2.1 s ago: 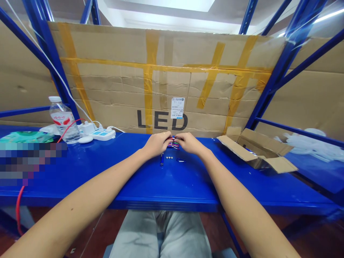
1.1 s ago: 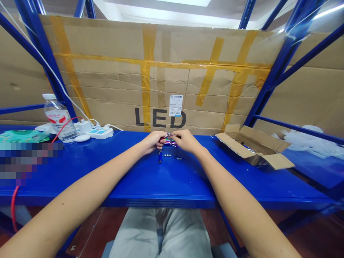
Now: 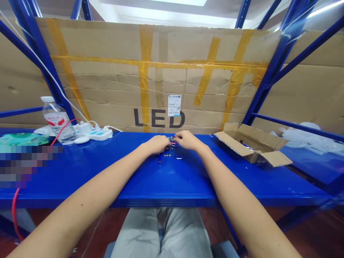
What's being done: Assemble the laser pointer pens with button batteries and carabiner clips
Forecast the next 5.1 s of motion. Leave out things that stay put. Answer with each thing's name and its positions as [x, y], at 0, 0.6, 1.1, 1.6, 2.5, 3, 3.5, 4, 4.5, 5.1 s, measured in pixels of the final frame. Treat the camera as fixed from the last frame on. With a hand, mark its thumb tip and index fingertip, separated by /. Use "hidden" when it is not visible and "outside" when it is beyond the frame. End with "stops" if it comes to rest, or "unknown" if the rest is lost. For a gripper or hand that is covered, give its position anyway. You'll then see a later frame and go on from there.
left hand: [166, 147]/[167, 151] [164, 147]/[166, 150] [163, 147]/[165, 149] [165, 145]/[164, 145] [166, 150]/[165, 151] [168, 150]/[167, 150] [167, 152]/[166, 151] [167, 153]/[166, 151] [169, 150]/[165, 149] [154, 151]/[151, 148]
right hand: [176, 139]/[176, 144] [181, 138]/[180, 142] [181, 148]/[183, 145] [181, 146]/[180, 145] [174, 151]/[176, 149] [174, 151]/[173, 150] [171, 152]/[175, 149] [170, 152]/[175, 149] [169, 152]/[175, 149] [170, 145]/[175, 148]

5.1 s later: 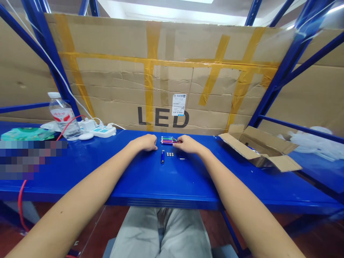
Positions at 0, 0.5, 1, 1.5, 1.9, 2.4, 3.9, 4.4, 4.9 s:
red end cap with carabiner clip: hidden hidden hidden hidden hidden [176, 142] [172, 136] stops
left hand: [156, 150]/[154, 147] [155, 149]/[154, 148] [159, 154]/[159, 153] [161, 154]/[161, 153] [161, 154]/[161, 154] [171, 140]/[173, 137] [170, 139]/[173, 138] [171, 135]/[171, 134] [171, 133]/[169, 131]
right hand: [173, 145]/[178, 147] [173, 146]/[177, 148] [173, 146]/[178, 149] [173, 146]/[177, 149] [173, 147]/[177, 150] [174, 149]/[176, 147] [174, 138]/[171, 142] [173, 135]/[170, 141] [173, 135]/[172, 136]

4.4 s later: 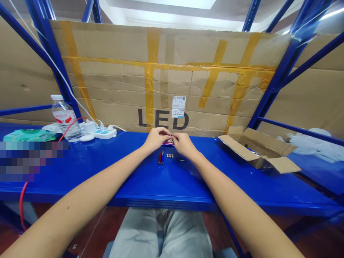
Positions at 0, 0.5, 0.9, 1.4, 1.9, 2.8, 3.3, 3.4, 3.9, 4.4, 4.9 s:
red end cap with carabiner clip: [171, 136] [171, 136] [171, 135] [171, 136] [171, 138] [180, 152] [180, 152] [180, 152] [181, 153] stops
left hand: [170, 137]/[171, 135] [171, 135]/[168, 133] [170, 134]/[171, 134] [169, 133]/[168, 136] [169, 134]/[168, 133] [155, 151]/[158, 151] [157, 152]/[159, 152] [157, 152]/[159, 152] [159, 151]/[160, 151] [160, 149]/[158, 149] [160, 149]/[158, 150]
right hand: [172, 137]/[170, 143] [173, 137]/[172, 138] [171, 137]/[171, 139] [172, 136]/[171, 138] [172, 140]/[173, 140] [181, 154]/[184, 155] [180, 154]/[184, 155] [180, 154]/[184, 155] [184, 156]/[182, 155] [184, 158]/[184, 158] [180, 155]/[183, 158]

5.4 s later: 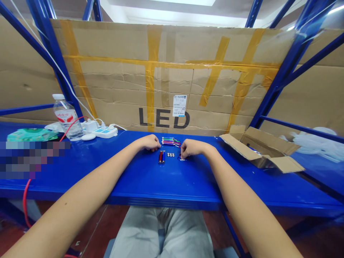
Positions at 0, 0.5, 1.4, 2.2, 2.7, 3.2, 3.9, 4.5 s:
purple end cap with carabiner clip: [177, 145] [177, 145] [178, 143] [177, 143] [177, 142] [177, 138] [176, 139] [178, 142]
left hand: [161, 148]/[159, 149] [161, 148]/[159, 149] [171, 141]/[172, 142] [171, 145]/[172, 146] [172, 145]/[170, 145] [172, 140]/[174, 139] [169, 139]/[171, 142] [166, 145]/[168, 147]
right hand: [184, 159]/[183, 158] [185, 158]/[183, 158] [181, 146]/[180, 147] [180, 145]/[177, 146] [177, 146]/[175, 144] [173, 141]/[172, 135] [176, 139]/[174, 141] [179, 143]/[177, 144]

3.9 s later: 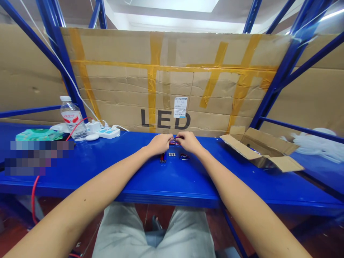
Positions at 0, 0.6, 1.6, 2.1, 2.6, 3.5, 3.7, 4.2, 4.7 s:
left hand: [170, 139]/[172, 142] [167, 146]/[169, 148] [173, 149]/[172, 150] [171, 147]/[172, 149] [169, 147]/[171, 149] [171, 150]/[171, 151] stops
right hand: [177, 139]/[175, 142] [180, 144]/[178, 145] [178, 151]/[176, 152] [176, 150]/[174, 151] [176, 147]/[176, 151] stops

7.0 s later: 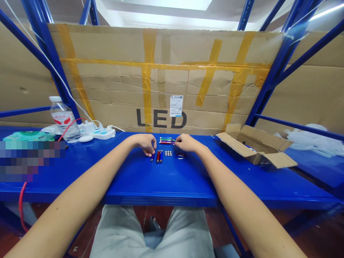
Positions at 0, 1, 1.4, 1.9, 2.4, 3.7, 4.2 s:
purple end cap with carabiner clip: [175, 142] [174, 141] [171, 139] [171, 135] stops
left hand: [153, 154]/[155, 149] [161, 139]/[162, 136] [171, 143]/[168, 138] [168, 140]/[170, 138] [167, 139]/[169, 137] [169, 137]/[172, 137] [169, 139]/[172, 139]
right hand: [176, 144]/[177, 148] [177, 142]/[173, 142] [173, 141]/[175, 138] [172, 139]/[169, 136] [170, 137]/[165, 138] [172, 138]/[168, 137] [172, 137]/[168, 135]

